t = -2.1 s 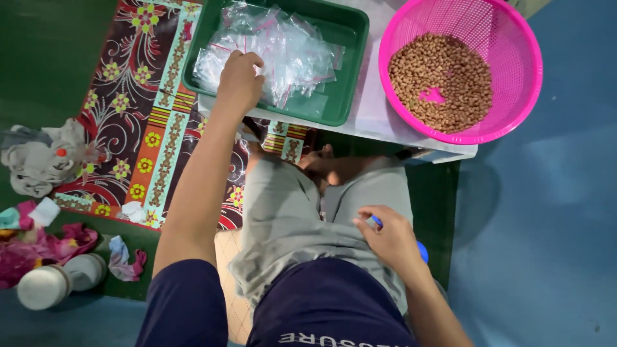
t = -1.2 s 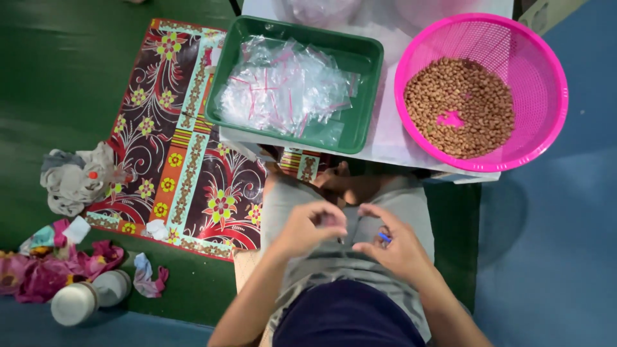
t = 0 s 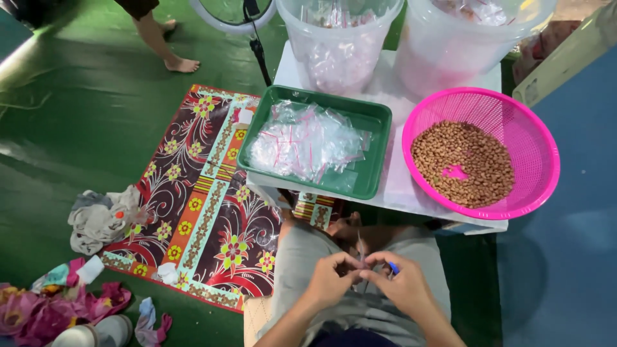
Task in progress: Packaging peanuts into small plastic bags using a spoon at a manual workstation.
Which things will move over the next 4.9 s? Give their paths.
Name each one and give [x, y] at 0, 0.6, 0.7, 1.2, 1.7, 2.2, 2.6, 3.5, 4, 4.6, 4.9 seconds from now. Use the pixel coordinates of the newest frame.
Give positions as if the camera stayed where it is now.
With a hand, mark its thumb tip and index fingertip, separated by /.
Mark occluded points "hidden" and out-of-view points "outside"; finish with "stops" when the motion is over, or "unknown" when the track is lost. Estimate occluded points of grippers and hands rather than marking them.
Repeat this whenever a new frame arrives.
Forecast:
blue plastic ladle spoon: [393, 268] [398, 267] [417, 285] [425, 288] [435, 243] [473, 181] [464, 184] [483, 179] [486, 178] [495, 179] [492, 186]
small clear zip bag: [362, 258] [365, 262] [365, 267] [368, 269] [357, 269] [352, 272] [351, 271] [350, 283] [352, 284] [352, 281] [350, 272]
left hand: [361, 274]/[359, 272] [359, 272]/[358, 271] [357, 271]/[355, 262] [351, 287]/[358, 279] [343, 270]/[341, 269] [346, 278]/[344, 274] [344, 279]/[343, 275] [344, 288]/[343, 283] [346, 286]/[343, 283] [346, 284]/[343, 281] [339, 276]/[340, 267]
right hand: [367, 277]/[368, 266] [375, 272]/[377, 271] [376, 274]/[381, 271] [382, 282]/[386, 280] [524, 232]/[473, 229] [476, 202]/[483, 189] [488, 199]/[484, 192] [509, 210]/[503, 197] [515, 212]/[509, 199] [522, 213]/[517, 202] [534, 222]/[524, 210]

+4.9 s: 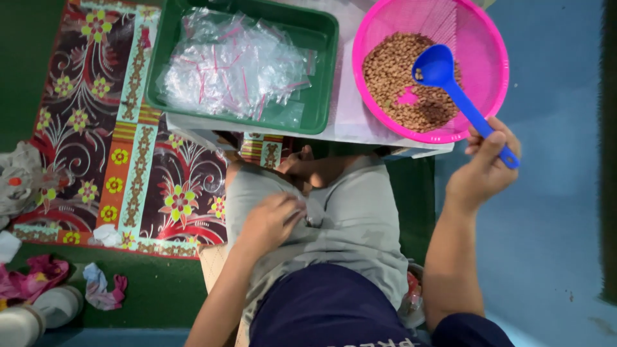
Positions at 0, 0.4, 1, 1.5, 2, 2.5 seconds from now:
blue plastic ladle spoon: [460, 98] [378, 156] [308, 203] [366, 214] [351, 213] [365, 216]
small clear zip bag: [312, 209] [291, 188] [273, 181] [293, 199] [320, 219] [317, 222]
left hand: [302, 214]/[302, 206] [283, 200]/[280, 194] [276, 187]/[264, 184] [303, 208]/[296, 204] [312, 228]/[318, 207] [312, 224]/[310, 223]
right hand: [501, 135]/[489, 122] [437, 182]/[426, 171] [333, 247]/[332, 228] [362, 217]/[358, 215] [331, 222]/[328, 217] [329, 222]/[324, 220]

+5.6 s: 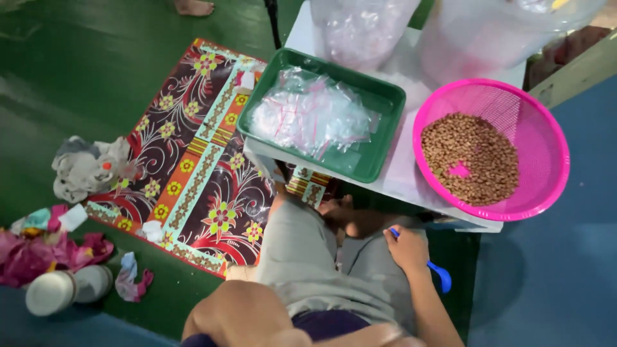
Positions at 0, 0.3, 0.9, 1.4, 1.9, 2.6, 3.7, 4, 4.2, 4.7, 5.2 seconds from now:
blue plastic ladle spoon: [424, 260] [425, 263] [427, 247] [430, 260] [382, 249] [399, 278] [415, 263] [516, 173] [485, 167] [496, 172] [494, 179]
small clear zip bag: hidden hidden [294, 82] [273, 138] [349, 248] [353, 259] [350, 249] [347, 243] stops
left hand: [337, 331]/[336, 328] [348, 173]/[352, 168] [293, 84]/[292, 85] [282, 142]/[270, 125] [343, 241]/[345, 235] [346, 262]/[347, 256] [339, 255]/[345, 249] [344, 248]/[344, 241] [346, 247]/[344, 243] [345, 250]/[343, 246] [342, 245]/[340, 242]
right hand: [386, 230]/[390, 233] [388, 230]/[392, 234] [390, 217]/[393, 219] [390, 244]/[393, 240] [359, 250]/[360, 238] [363, 262]/[367, 263] [484, 234]/[467, 220] [545, 203]/[532, 194] [491, 191]/[494, 180] [520, 198]/[512, 188] [526, 208]/[518, 198]

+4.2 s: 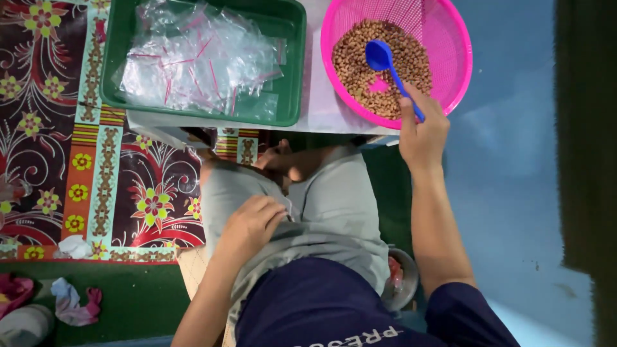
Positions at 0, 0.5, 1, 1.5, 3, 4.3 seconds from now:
blue plastic ladle spoon: [393, 75] [405, 78] [404, 86] [322, 164] [323, 211] [556, 51]
small clear zip bag: [288, 208] [287, 209] [285, 210] [249, 179] [291, 218] hidden
left hand: [286, 210]/[283, 206] [286, 212]/[283, 209] [282, 209]/[279, 207] [253, 186]/[233, 173] [287, 219]/[287, 203] [288, 240]/[289, 227]
right hand: [405, 99]/[405, 87] [432, 99]/[423, 90] [439, 107]/[430, 99] [374, 189]/[366, 172] [298, 215]/[296, 211] outside

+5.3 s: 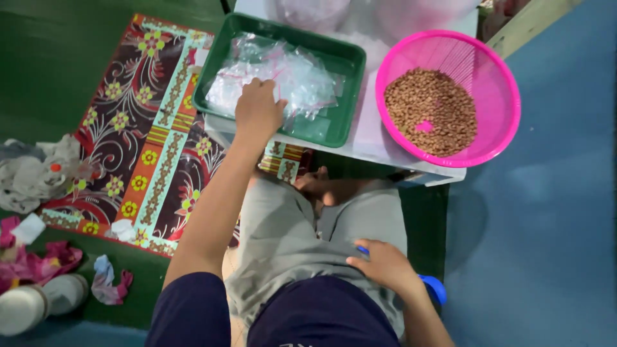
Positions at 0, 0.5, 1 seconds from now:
blue plastic ladle spoon: [400, 272] [401, 261] [379, 230]
small clear zip bag: hidden [269, 88] [346, 215]
left hand: [283, 105]/[272, 93] [270, 91]/[269, 90] [341, 226]/[338, 224]
right hand: [352, 261]/[359, 246] [354, 254]/[357, 240] [348, 233]/[350, 226]

